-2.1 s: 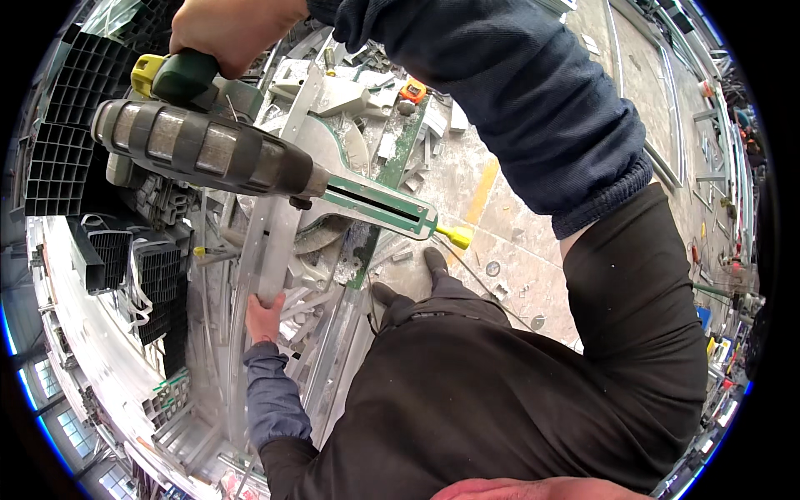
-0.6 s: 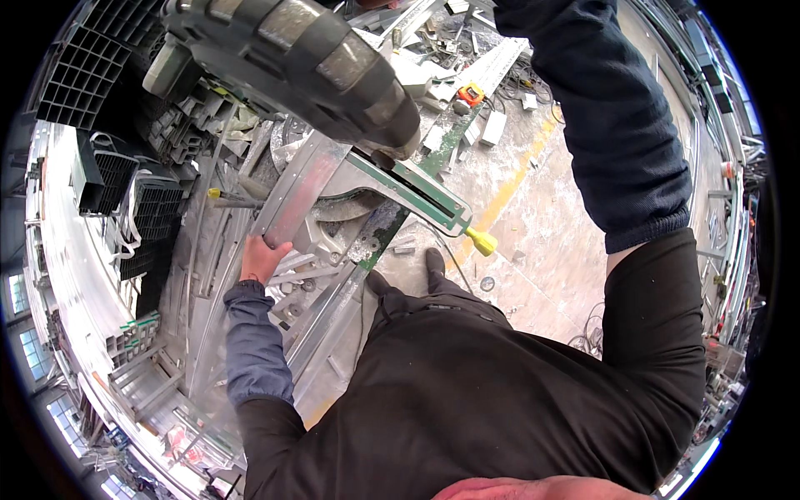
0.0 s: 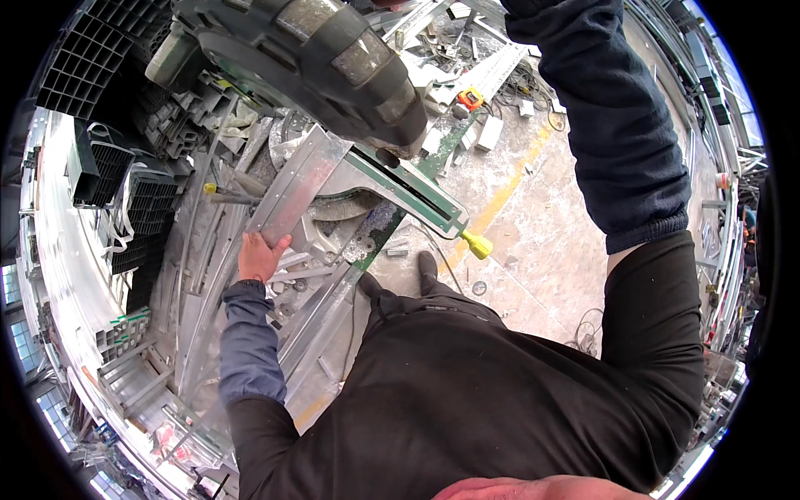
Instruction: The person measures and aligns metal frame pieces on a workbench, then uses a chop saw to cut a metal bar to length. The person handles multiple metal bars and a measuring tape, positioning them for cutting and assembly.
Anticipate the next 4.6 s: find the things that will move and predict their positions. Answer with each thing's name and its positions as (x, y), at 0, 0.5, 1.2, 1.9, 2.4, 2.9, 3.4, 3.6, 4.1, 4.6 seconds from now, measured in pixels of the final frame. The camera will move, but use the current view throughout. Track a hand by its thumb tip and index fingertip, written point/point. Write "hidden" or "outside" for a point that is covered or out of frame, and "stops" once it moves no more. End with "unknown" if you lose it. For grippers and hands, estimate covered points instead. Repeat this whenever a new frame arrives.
green chop saw with ribbed blade guard: (306, 69) (320, 84) (324, 94) (326, 102) (327, 100) (322, 94) (336, 107) (325, 107) (334, 105) (338, 108)
short silver metal bar: (304, 189) (307, 186) (308, 182) (309, 184) (306, 185) (301, 187) (282, 192) (272, 189) stops
left hand: (289, 239)/(259, 237) (290, 237)/(260, 239) (293, 234)/(261, 234) (293, 233)/(261, 235) (294, 234)/(263, 233) (288, 234)/(259, 233) (277, 235)/(249, 229) (269, 233)/(244, 222) (273, 225)/(257, 214) (269, 226)/(267, 210)
right hand: outside (397, 28)/outside (419, 64)/(406, 40) (425, 89)/(418, 69) (434, 93)/(419, 77) (423, 96)/(418, 86) (404, 101)/(411, 93) stops

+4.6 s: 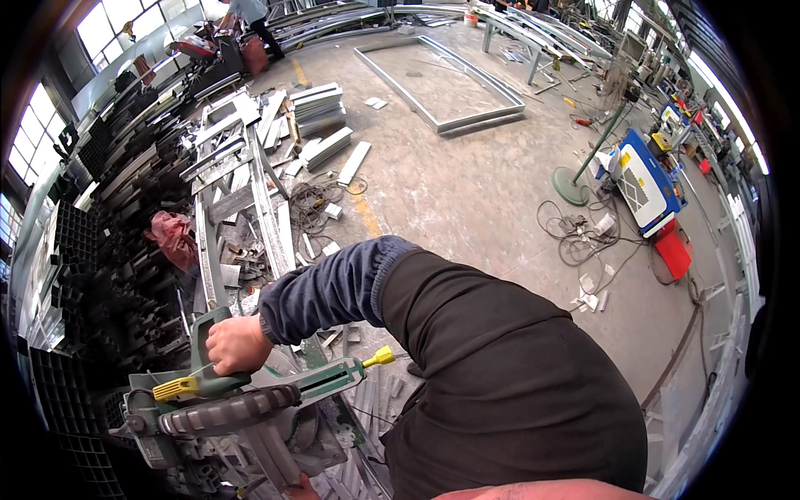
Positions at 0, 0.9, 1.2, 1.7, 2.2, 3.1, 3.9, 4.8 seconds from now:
green chop saw with ribbed blade guard: (222, 409) (225, 407) (225, 407) (219, 417) (186, 419) (176, 417) (165, 419) (168, 421)
short silver metal bar: (275, 456) (273, 456) (273, 455) (280, 457) (282, 443) stops
left hand: (301, 474)/(289, 468) (294, 473)/(280, 474) (295, 471)/(282, 473) (307, 476)/(298, 481) (309, 470)/(293, 484) (315, 470)/(286, 480) (326, 482)/(304, 489) (323, 470)/(300, 477)
right hand: (239, 372)/(232, 365) (242, 372)/(234, 365) (241, 371)/(235, 365) (236, 371)/(233, 366) (175, 367)/(161, 368) (157, 366)/(142, 361) (143, 373)/(126, 369) (142, 370)/(125, 365)

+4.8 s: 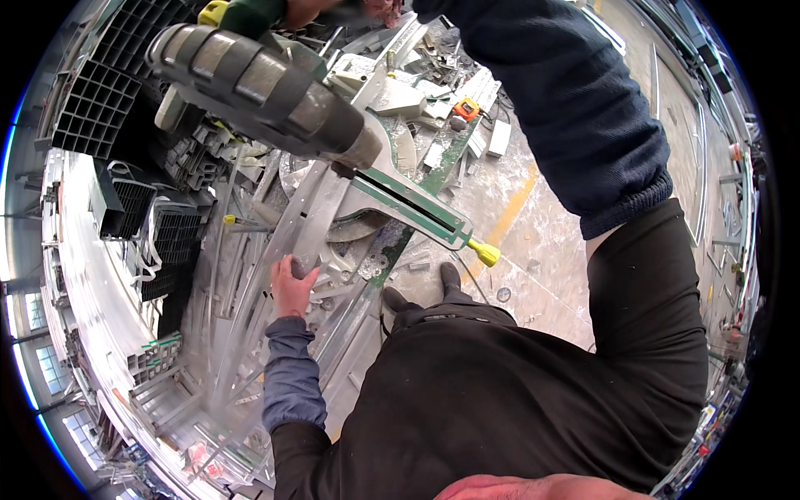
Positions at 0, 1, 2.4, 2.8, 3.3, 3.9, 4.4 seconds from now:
green chop saw with ribbed blade guard: (260, 97) (260, 94) (273, 107) (293, 125) (300, 128) (302, 130) (309, 130)
left hand: (317, 271)/(293, 257) (330, 247)/(302, 229) (311, 264)/(284, 254) (312, 263)/(281, 259) (310, 257)/(281, 257) (312, 256)/(269, 251) (312, 256)/(272, 252)
right hand: (303, 19)/outside (305, 19)/(283, 0) (315, 38)/(300, 7) (359, 62)/(302, 44) (361, 63)/(319, 44) (361, 64)/(331, 43) (372, 75)/(348, 57)

